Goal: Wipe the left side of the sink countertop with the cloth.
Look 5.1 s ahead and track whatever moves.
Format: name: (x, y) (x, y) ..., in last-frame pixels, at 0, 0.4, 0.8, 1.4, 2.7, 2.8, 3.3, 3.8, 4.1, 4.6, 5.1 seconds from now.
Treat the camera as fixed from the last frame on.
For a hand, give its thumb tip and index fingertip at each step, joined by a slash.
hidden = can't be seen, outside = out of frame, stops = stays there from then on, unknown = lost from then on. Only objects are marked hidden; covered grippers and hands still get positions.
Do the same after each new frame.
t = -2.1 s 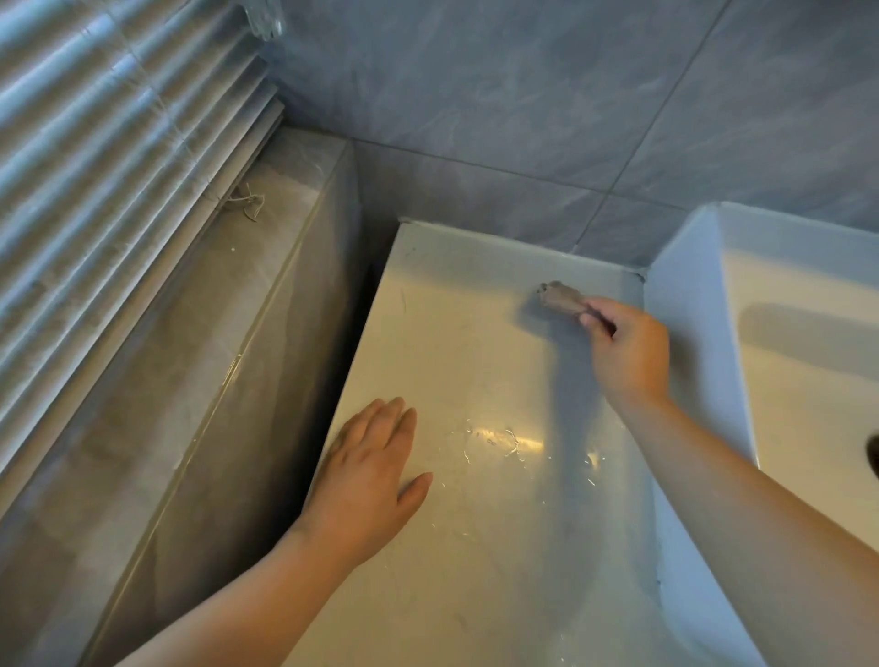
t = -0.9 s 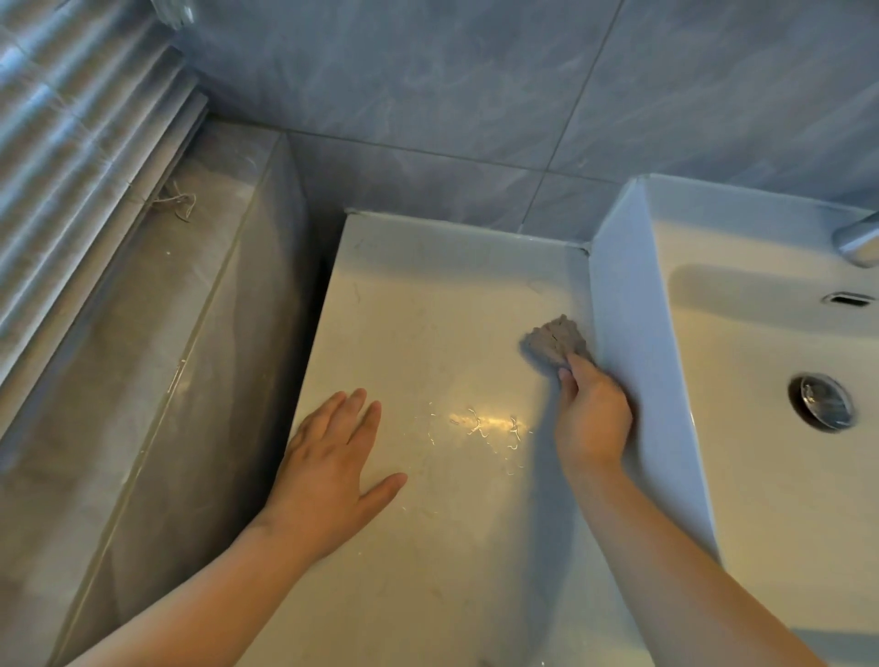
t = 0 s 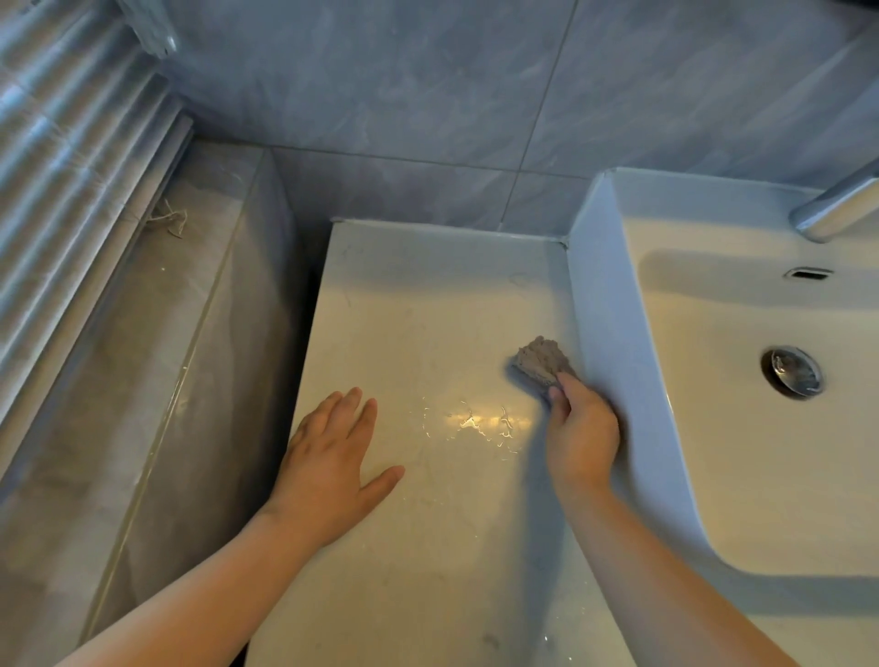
gray cleaning cloth: (544, 364) (497, 430) (540, 369) (493, 371) (390, 356) (377, 382) (370, 340) (314, 393) (313, 441) (275, 440) (306, 504)
left hand: (400, 465)/(369, 398) (400, 464)/(369, 395) (399, 462)/(368, 394) (379, 515)/(345, 446) (335, 539)/(294, 479) (333, 538)/(293, 478) (331, 539)/(292, 478) (294, 575)/(252, 517) (292, 577)/(253, 520) (294, 581)/(249, 525) (292, 637)/(261, 567)
right hand: (560, 392)/(555, 391) (525, 441)/(515, 428) (555, 398)/(544, 394) (517, 385)/(503, 369) (413, 377)/(402, 361) (403, 404)/(390, 387) (393, 351)/(383, 335) (341, 409)/(324, 395) (341, 438)/(319, 431) (303, 445)/(284, 436) (336, 489)/(312, 490)

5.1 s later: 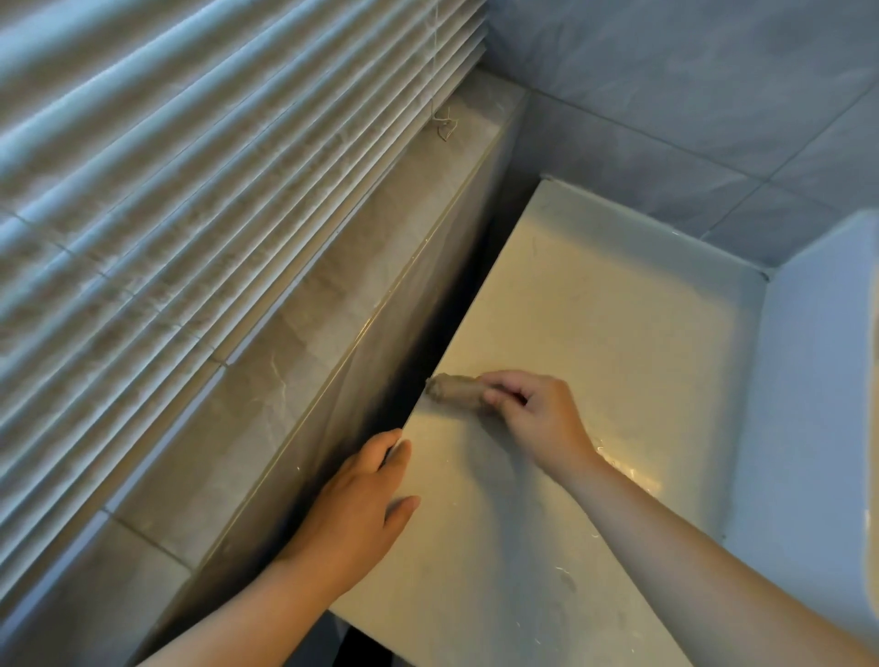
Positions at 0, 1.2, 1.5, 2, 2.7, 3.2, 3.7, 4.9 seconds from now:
gray cleaning cloth: (460, 392) (611, 349) (562, 395) (639, 422) (584, 480) (700, 481) (659, 534) (710, 601)
left hand: (420, 483)/(410, 422) (459, 507)/(448, 440) (465, 510)/(452, 436) (502, 517)/(498, 436) (501, 521)/(491, 442) (502, 523)/(493, 440) (496, 518)/(498, 437) (505, 640)/(511, 522)
right hand: (487, 391)/(470, 382) (632, 368)/(625, 349) (582, 428)/(573, 405) (661, 448)/(656, 424) (605, 516)/(599, 487) (692, 510)/(700, 491) (682, 574)/(679, 545) (703, 647)/(713, 620)

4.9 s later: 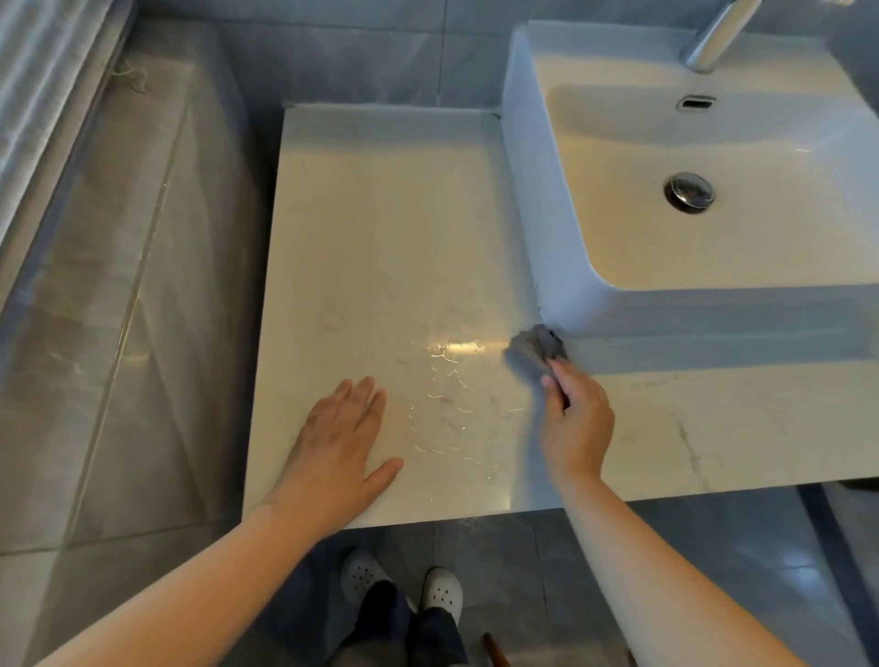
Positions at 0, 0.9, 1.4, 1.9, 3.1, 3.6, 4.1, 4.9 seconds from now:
gray cleaning cloth: (540, 351) (533, 370) (551, 431) (476, 480) (465, 396) (481, 314) (441, 309) (357, 321)
left hand: (401, 455)/(379, 382) (412, 443)/(381, 383) (405, 514)/(375, 434) (399, 512)/(377, 439) (352, 466)/(337, 408) (343, 468)/(329, 403) (344, 470)/(331, 412) (292, 488)/(279, 438)
right hand: (548, 382)/(548, 362) (545, 402)/(545, 382) (573, 454)/(572, 422) (488, 512)/(485, 482) (487, 412)/(484, 383) (494, 341)/(491, 325) (467, 319)/(458, 301) (381, 325)/(372, 309)

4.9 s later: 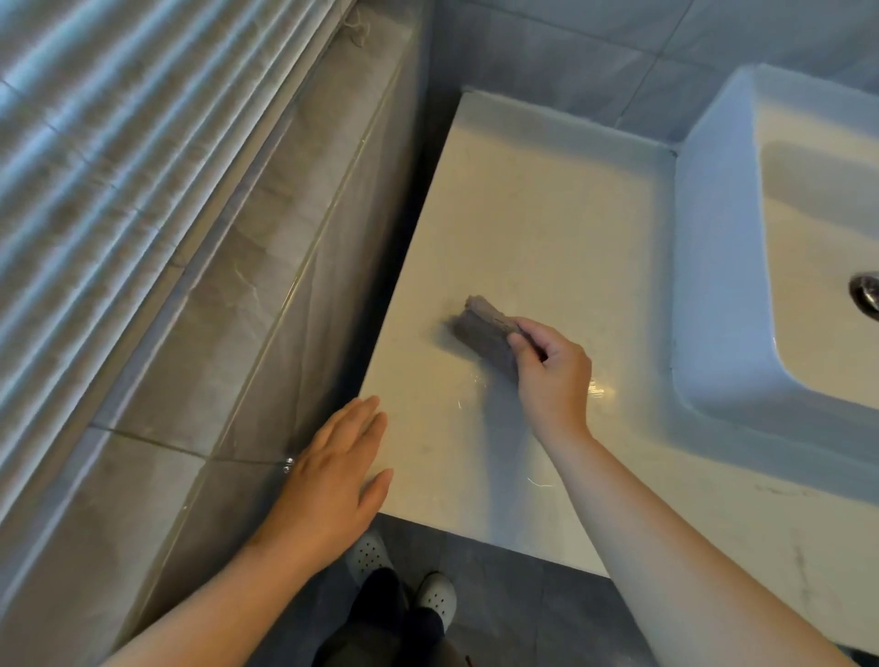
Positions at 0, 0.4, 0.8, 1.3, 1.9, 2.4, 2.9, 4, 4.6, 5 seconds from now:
gray cleaning cloth: (490, 323) (404, 313) (394, 377) (569, 362) (550, 406) (556, 430) (588, 481) (593, 395) (437, 516) (537, 367)
left hand: (391, 467)/(382, 411) (387, 462)/(382, 414) (372, 487)/(363, 429) (415, 505)/(400, 434) (422, 516)/(398, 440) (416, 526)/(400, 443) (415, 518)/(401, 440) (414, 522)/(399, 441) (361, 540)/(351, 468) (365, 544)/(350, 466)
right hand: (515, 335)/(509, 317) (422, 334)/(411, 316) (420, 367)/(404, 355) (579, 395)/(578, 373) (576, 422)/(571, 397) (562, 464)/(565, 440) (604, 510)/(610, 479) (597, 428)/(599, 405) (457, 530)/(450, 502) (551, 385)/(545, 364)

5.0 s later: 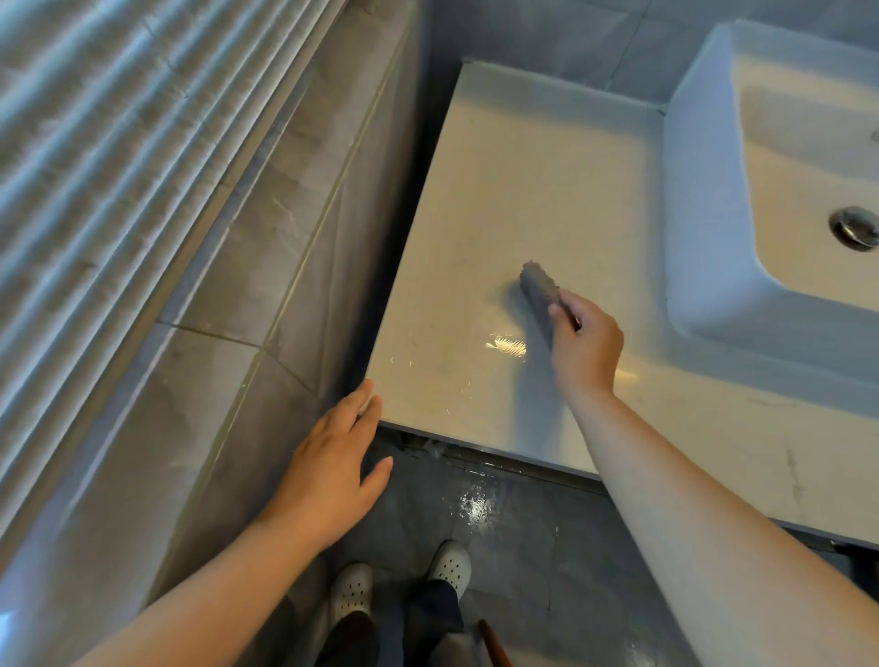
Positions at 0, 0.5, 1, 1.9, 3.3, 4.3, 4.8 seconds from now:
gray cleaning cloth: (543, 294) (433, 351) (442, 366) (564, 330) (562, 291) (394, 404) (406, 341)
left hand: (394, 449)/(377, 383) (383, 447)/(368, 386) (353, 469)/(333, 415) (430, 427)/(424, 375) (398, 458)/(392, 391) (336, 521)/(310, 475) (346, 476)/(321, 426)
right hand: (556, 308)/(550, 292) (453, 378)/(446, 355) (455, 350)/(447, 328) (559, 366)/(586, 330) (571, 313)/(568, 309) (418, 403)/(399, 408) (433, 355)/(422, 344)

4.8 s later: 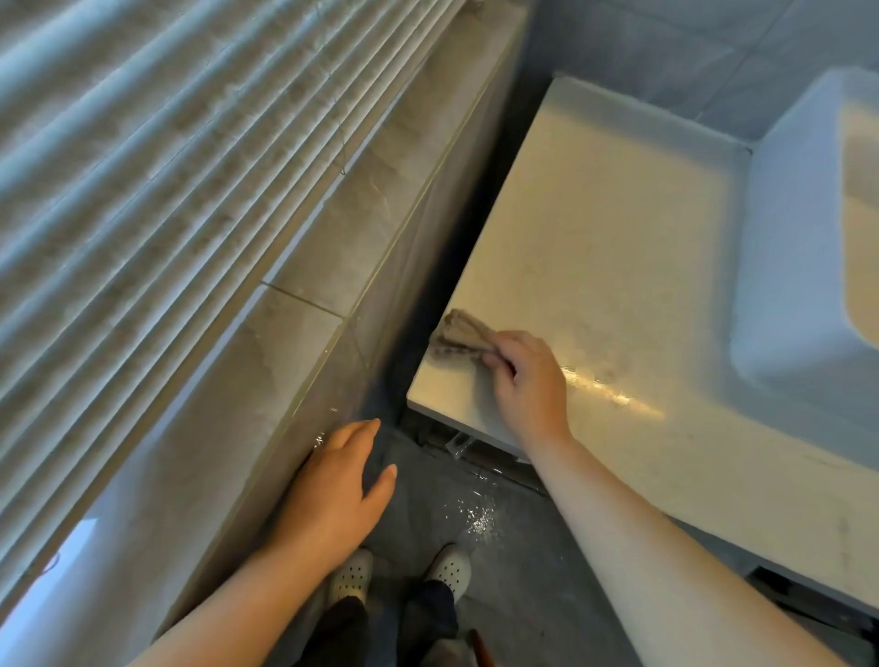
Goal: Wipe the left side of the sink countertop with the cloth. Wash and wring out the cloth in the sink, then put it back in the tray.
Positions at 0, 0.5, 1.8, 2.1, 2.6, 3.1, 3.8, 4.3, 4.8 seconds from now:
gray cleaning cloth: (466, 337) (647, 371) (667, 381) (569, 471) (863, 575) outside outside outside outside
left hand: (393, 455)/(374, 404) (457, 455)/(452, 390) (459, 462)/(463, 392) (466, 467)/(462, 393) (590, 432)/(581, 370) outside outside outside outside
right hand: (491, 355)/(480, 343) (665, 390)/(652, 379) (669, 409)/(665, 397) (578, 477)/(560, 476) (875, 568)/(862, 592) outside outside outside outside

